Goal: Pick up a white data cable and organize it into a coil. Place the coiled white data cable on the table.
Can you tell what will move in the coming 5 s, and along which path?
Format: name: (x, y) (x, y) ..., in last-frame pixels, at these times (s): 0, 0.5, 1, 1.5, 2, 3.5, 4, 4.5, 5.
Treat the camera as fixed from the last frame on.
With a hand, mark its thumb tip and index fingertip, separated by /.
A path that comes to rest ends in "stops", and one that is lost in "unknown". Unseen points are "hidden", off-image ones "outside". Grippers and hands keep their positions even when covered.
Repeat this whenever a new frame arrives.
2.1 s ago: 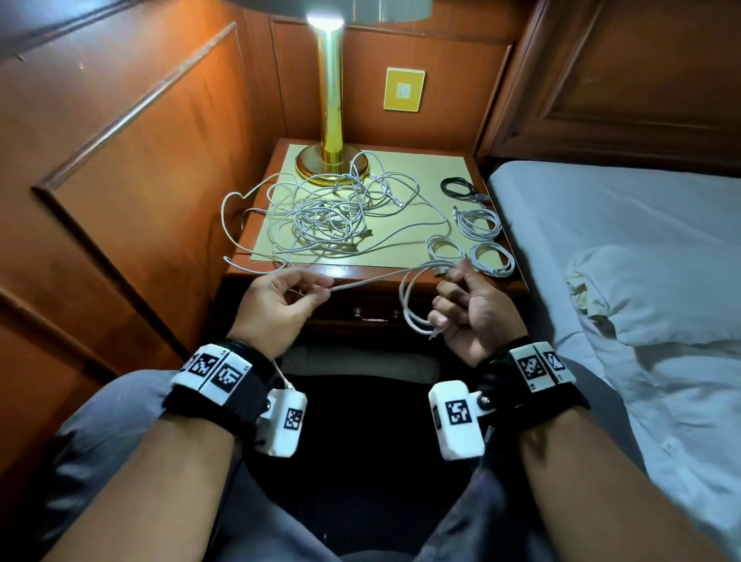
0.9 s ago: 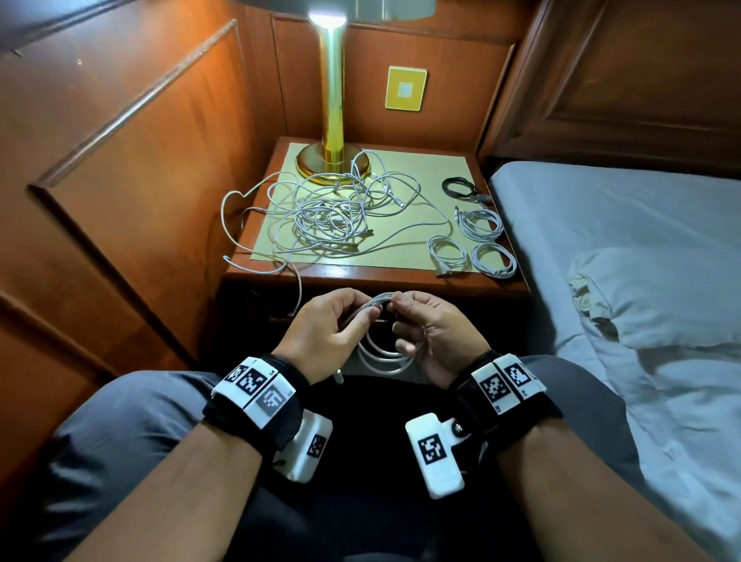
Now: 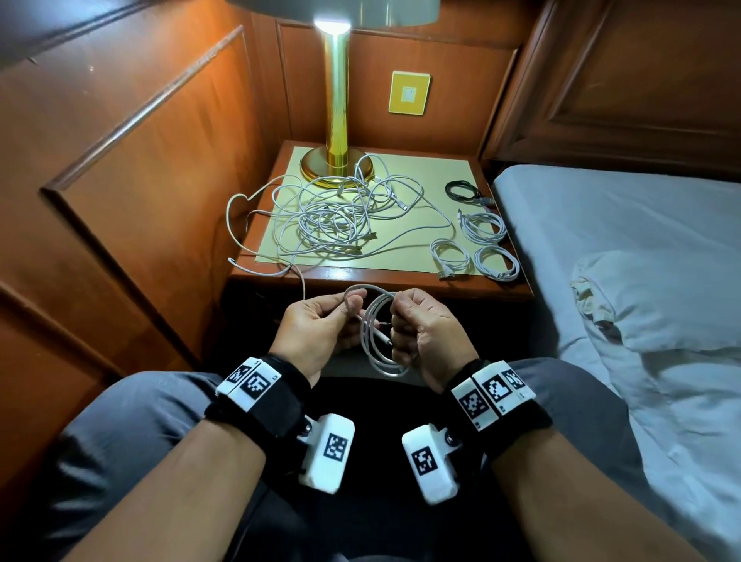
white data cable: (382, 330) (378, 324) (391, 316) (398, 310) (380, 309) (462, 213) (437, 221) (432, 224) (431, 225)
tangled bunch of white cables: (335, 220) (335, 220) (335, 220) (335, 220) (335, 220) (338, 213) (352, 193) stops
left hand: (357, 298)/(365, 296) (387, 330)/(391, 309) (373, 333)/(371, 314) (384, 328)/(375, 319) (358, 304)/(362, 308) (397, 210)/(400, 206) (363, 176)/(365, 170) (376, 189)/(380, 186) (375, 181)/(380, 180)
right hand: (398, 296)/(400, 311) (398, 292)/(392, 307) (411, 284)/(401, 293) (416, 275)/(412, 287) (401, 287)/(393, 295) (478, 213)/(478, 213) (450, 218)/(453, 224) (443, 219)/(451, 227) (448, 198)/(453, 207)

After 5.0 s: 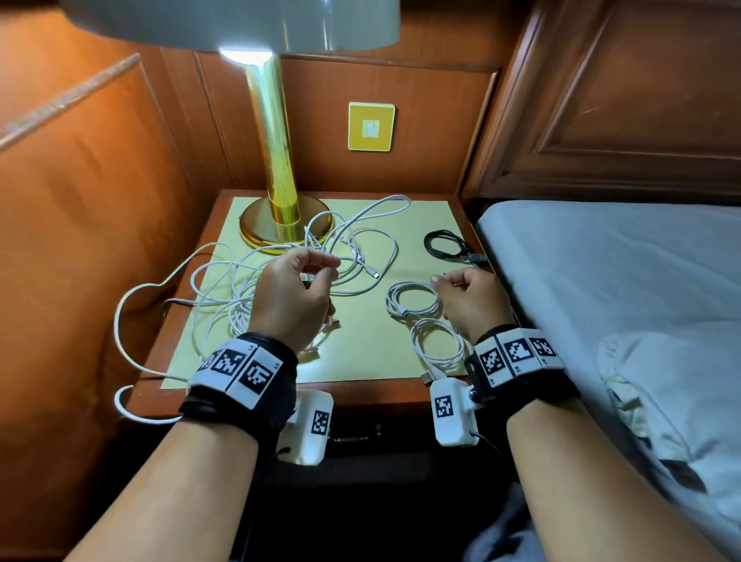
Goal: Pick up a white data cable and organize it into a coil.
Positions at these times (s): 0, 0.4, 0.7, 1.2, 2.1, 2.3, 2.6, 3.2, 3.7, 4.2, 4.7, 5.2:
off-white data cable: (119, 307) (119, 307) (119, 307) (119, 307) (120, 329) (128, 320) (97, 279) outside (3, 240) (178, 412) outside (221, 439)
tangled bunch of white cables: (289, 280) (281, 301) (271, 307) (273, 306) (289, 308) stops
left hand: (329, 265)/(335, 262) (311, 386)/(311, 385) (223, 385)/(204, 389) (207, 353)/(211, 357) (152, 376)/(145, 357) (141, 358)/(148, 351) (65, 293)/(46, 279) outside unknown
right hand: (432, 273)/(439, 283) (406, 255)/(409, 267) (353, 278)/(342, 297) (367, 249)/(347, 247) (316, 342)/(331, 301) (304, 379)/(316, 324) (309, 376)/(332, 283) (342, 429)/(382, 385) (240, 467)/(266, 415) unknown

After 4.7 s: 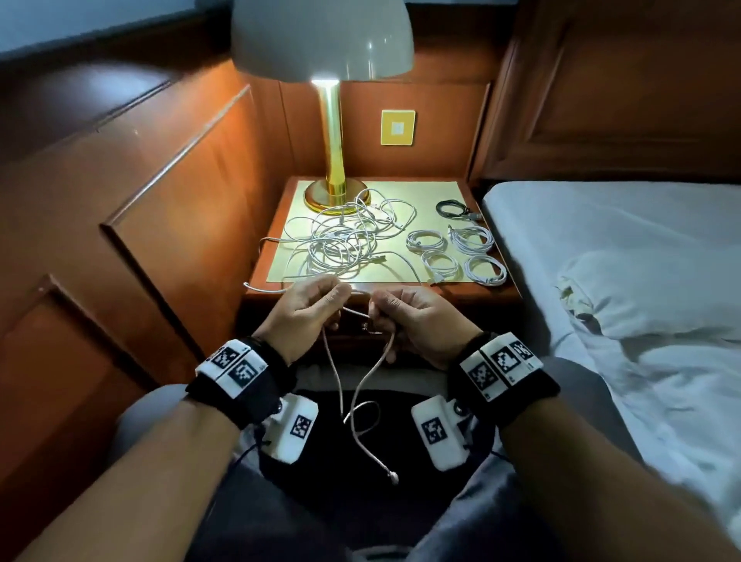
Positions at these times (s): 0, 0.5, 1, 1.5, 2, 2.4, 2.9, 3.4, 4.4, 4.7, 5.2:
off-white data cable: (361, 330) (318, 272) (382, 313) (367, 310) (362, 315) (361, 323) (368, 329) (361, 322) (360, 316) (366, 331) (410, 279)
left hand: (349, 281)/(347, 303) (231, 256)/(242, 276) (367, 318)/(367, 320) (364, 313)/(358, 317) (355, 300)/(346, 312) (350, 299)/(343, 309) (354, 307)/(365, 317) (345, 296)/(349, 303) (348, 290)/(346, 305) (361, 301)/(358, 312) (317, 289)/(325, 286)
right hand: (373, 292)/(373, 317) (440, 270)/(439, 284) (399, 304)/(389, 305) (386, 318)/(374, 321) (380, 326)/(379, 315) (376, 334)/(381, 327) (383, 314)/(383, 316) (385, 304)/(389, 321) (393, 297)/(400, 306) (381, 313)/(371, 330) (444, 262)/(438, 267)

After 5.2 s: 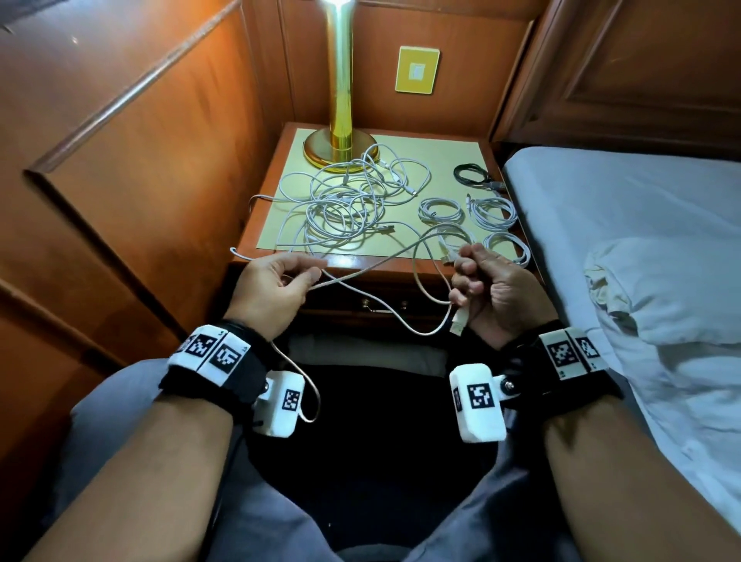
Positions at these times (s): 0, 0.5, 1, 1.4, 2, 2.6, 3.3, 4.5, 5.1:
off-white data cable: (431, 264) (410, 294) (380, 306) (385, 303) (389, 300) (404, 290) (453, 264) (387, 321) (394, 308)
left hand: (315, 265)/(325, 262) (376, 321)/(383, 317) (384, 314)/(370, 290) (366, 292)/(381, 285) (364, 280)/(368, 276) (346, 280)/(363, 274) (319, 279)/(340, 252) (377, 308)/(373, 304) (351, 290)/(365, 277)
right hand: (471, 243)/(464, 250) (432, 267)/(423, 281) (397, 280)/(395, 302) (398, 271)/(405, 291) (411, 257)/(420, 293) (434, 246)/(433, 273) (494, 231)/(486, 260) (394, 273)/(406, 303) (408, 265)/(414, 290)

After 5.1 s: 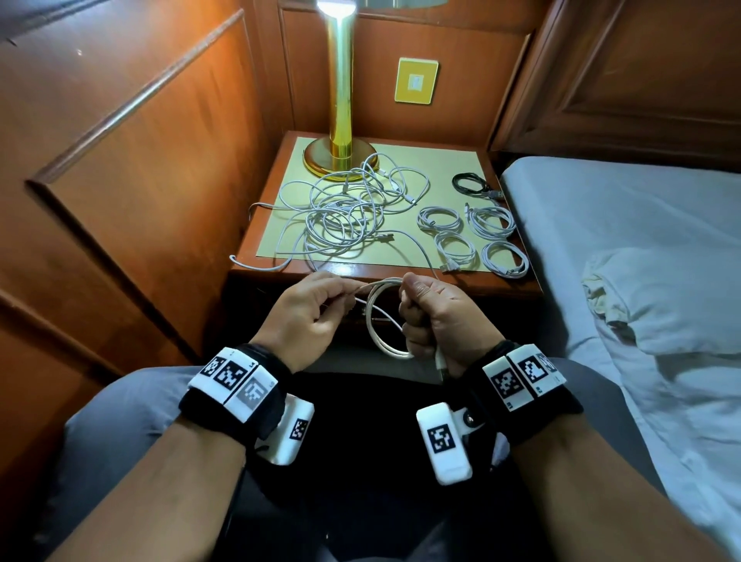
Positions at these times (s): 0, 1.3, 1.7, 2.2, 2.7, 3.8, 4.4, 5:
off-white data cable: (394, 317) (383, 306) (378, 309) (397, 301) (384, 290) (383, 284) (375, 282) (365, 272)
left hand: (350, 299)/(365, 287) (373, 310)/(368, 305) (376, 321)/(367, 315) (381, 331)/(375, 326) (358, 289)/(362, 292) (359, 290)/(362, 290) (351, 283)/(354, 283) (339, 269)/(340, 271)
right hand: (407, 274)/(413, 299) (403, 270)/(404, 299) (398, 274)/(397, 301) (424, 255)/(420, 283) (408, 270)/(397, 279) (409, 272)/(401, 276) (399, 273)/(393, 279) (395, 294)/(391, 282)

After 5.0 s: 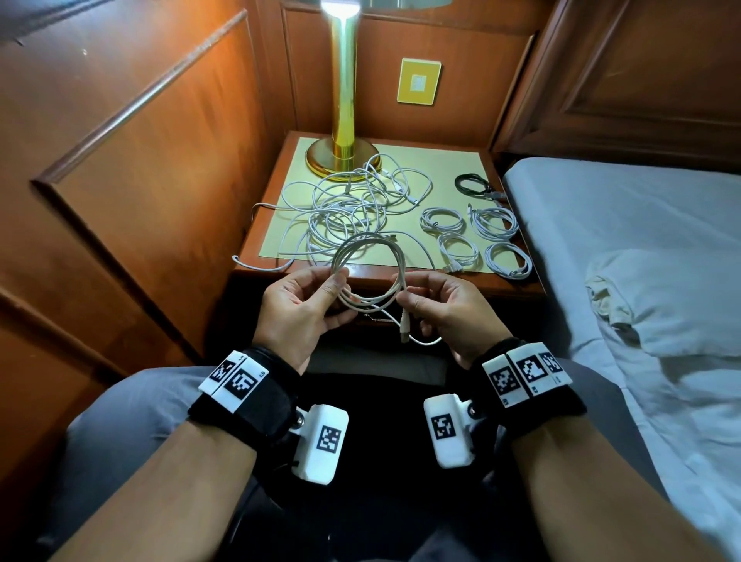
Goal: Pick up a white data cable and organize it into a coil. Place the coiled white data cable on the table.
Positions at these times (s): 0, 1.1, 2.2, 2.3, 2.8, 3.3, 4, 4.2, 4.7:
off-white data cable: (369, 273) (390, 286) (466, 164) (460, 167) (443, 177) (439, 184) stops
tangled bunch of white cables: (347, 216) (347, 216) (344, 202) (341, 204) (327, 213) (324, 210) (322, 207) (327, 190) (339, 197)
left hand: (343, 271)/(344, 272) (362, 273)/(370, 276) (417, 212)/(425, 216) (415, 210)/(415, 213) (386, 211)/(387, 202) (391, 205)/(384, 202) (393, 193)/(393, 193) (394, 172)/(398, 175) (346, 238)/(346, 242)
right hand: (399, 295)/(395, 283) (413, 273)/(414, 280) (480, 156)/(481, 160) (476, 158)/(479, 166) (458, 178)/(457, 181) (450, 187)/(453, 194) (460, 179)/(468, 183) (451, 182)/(461, 187) (399, 269)/(415, 251)

